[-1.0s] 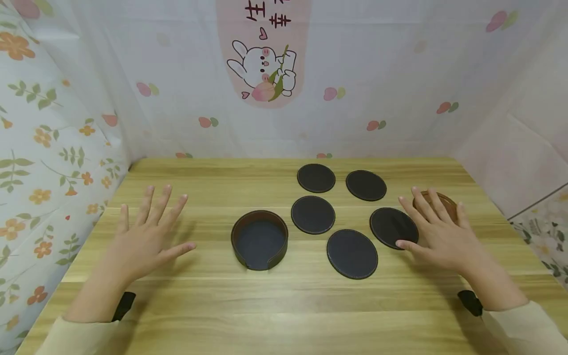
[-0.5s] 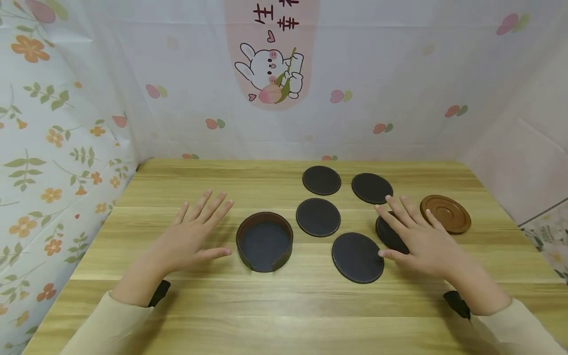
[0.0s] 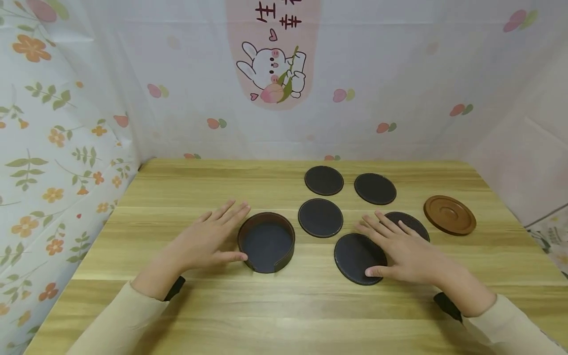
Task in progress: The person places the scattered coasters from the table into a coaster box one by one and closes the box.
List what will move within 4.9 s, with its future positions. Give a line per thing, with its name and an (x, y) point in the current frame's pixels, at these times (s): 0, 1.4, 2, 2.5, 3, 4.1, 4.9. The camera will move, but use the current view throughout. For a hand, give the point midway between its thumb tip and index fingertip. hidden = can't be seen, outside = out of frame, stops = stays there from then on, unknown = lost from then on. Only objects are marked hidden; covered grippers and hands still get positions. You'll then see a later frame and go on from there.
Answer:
round black coaster: (360, 259) (360, 261) (352, 259) (329, 252) (291, 239) (262, 240) (266, 249)
right hand: (362, 249) (359, 267) (352, 261) (328, 254) (291, 244) (264, 243) (310, 221)

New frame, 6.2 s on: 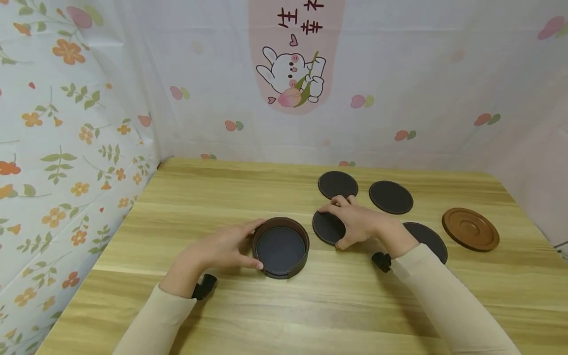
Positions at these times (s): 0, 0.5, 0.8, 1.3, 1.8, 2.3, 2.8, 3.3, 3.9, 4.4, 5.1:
round black coaster: (333, 227) (333, 226) (330, 225) (315, 228) (294, 233) (284, 238) (278, 242) (278, 248) stops
right hand: (330, 229) (331, 227) (327, 228) (313, 232) (293, 238) (282, 245) (277, 248) (276, 250) (287, 242) (308, 223) (329, 201)

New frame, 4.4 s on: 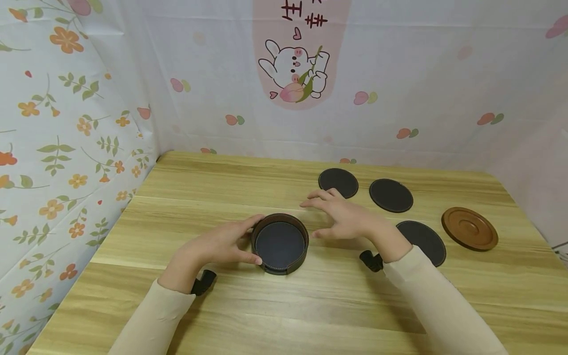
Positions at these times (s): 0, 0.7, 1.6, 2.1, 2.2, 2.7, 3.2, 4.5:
round black coaster: (338, 182) (338, 182) (337, 183) (337, 183) (337, 183) (335, 184) (335, 188) (343, 194)
right hand: (309, 220) (329, 198) (331, 186) (332, 187) (332, 186) (331, 187) (333, 189) (341, 195)

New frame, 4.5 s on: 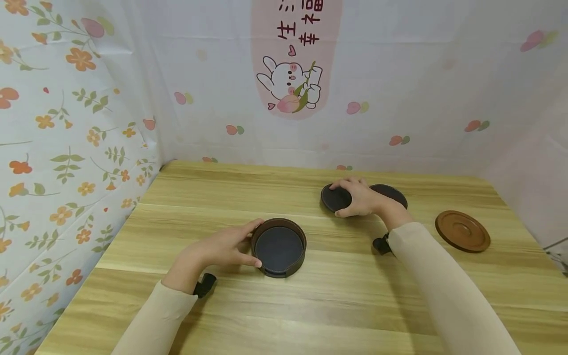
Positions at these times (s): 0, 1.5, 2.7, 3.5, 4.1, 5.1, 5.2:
round black coaster: (338, 198) (309, 216) (275, 241) (275, 246) stops
right hand: (336, 200) (306, 223) (273, 250) (271, 252) (287, 245) (327, 234) (332, 233)

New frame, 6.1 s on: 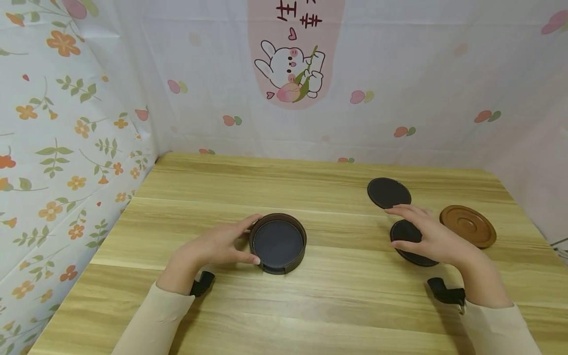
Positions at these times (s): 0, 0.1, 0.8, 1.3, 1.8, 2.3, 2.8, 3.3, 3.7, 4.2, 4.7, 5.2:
round black coaster: (416, 243) (416, 243) (416, 243) (414, 243) (414, 244) (414, 244) (414, 241) (408, 239) (396, 241) (375, 247) (349, 246) (319, 243)
right hand: (393, 229) (398, 230) (405, 241) (406, 245) (405, 247) (406, 245) (407, 241) (400, 239) (389, 242) (370, 251) (346, 250) (315, 248)

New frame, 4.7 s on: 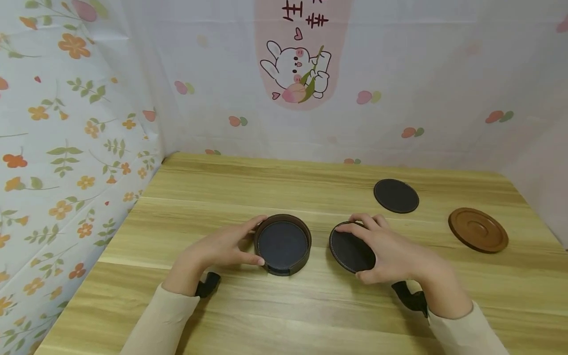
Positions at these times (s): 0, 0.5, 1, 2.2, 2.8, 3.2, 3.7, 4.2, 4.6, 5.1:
round black coaster: (355, 248) (324, 244) (296, 240) (283, 244) stops
right hand: (351, 252) (320, 250) (294, 247) (292, 240) (369, 214) (393, 197) (395, 190) (392, 196) (393, 197) (400, 202)

